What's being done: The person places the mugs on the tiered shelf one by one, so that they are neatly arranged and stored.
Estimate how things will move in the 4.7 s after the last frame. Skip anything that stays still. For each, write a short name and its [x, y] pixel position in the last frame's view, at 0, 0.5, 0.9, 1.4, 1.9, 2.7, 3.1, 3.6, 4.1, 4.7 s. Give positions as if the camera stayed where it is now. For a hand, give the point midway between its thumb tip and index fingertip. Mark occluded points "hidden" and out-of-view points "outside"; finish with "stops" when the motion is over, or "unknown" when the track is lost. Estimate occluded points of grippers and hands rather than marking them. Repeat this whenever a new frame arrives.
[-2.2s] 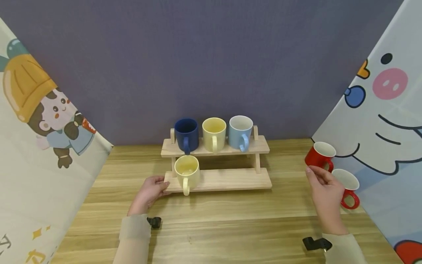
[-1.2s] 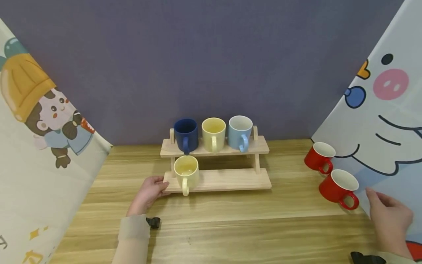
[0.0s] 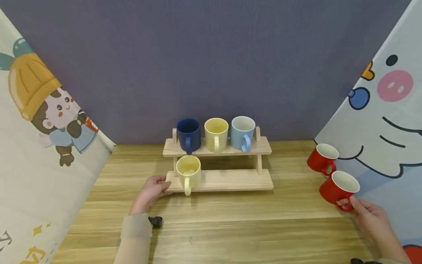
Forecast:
red mug with white interior: [340, 188] [335, 184] [320, 178] [299, 173] [271, 173] [229, 171] [220, 173] stops
right hand: [350, 202] [345, 197] [329, 192] [308, 187] [279, 186] [232, 185] [220, 186] [216, 187] [222, 188] [267, 172]

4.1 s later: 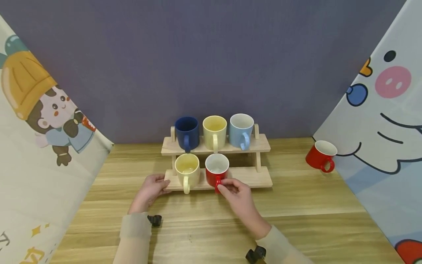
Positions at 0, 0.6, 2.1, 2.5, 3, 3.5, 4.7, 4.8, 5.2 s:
red mug with white interior: [321, 155] [321, 155] [321, 155] [322, 156] [323, 155] [321, 155] [305, 162] [302, 163] [280, 167]
right hand: [221, 187] [266, 170] [344, 164] [339, 162] [332, 161] [328, 162] [309, 172] [306, 174] [285, 177]

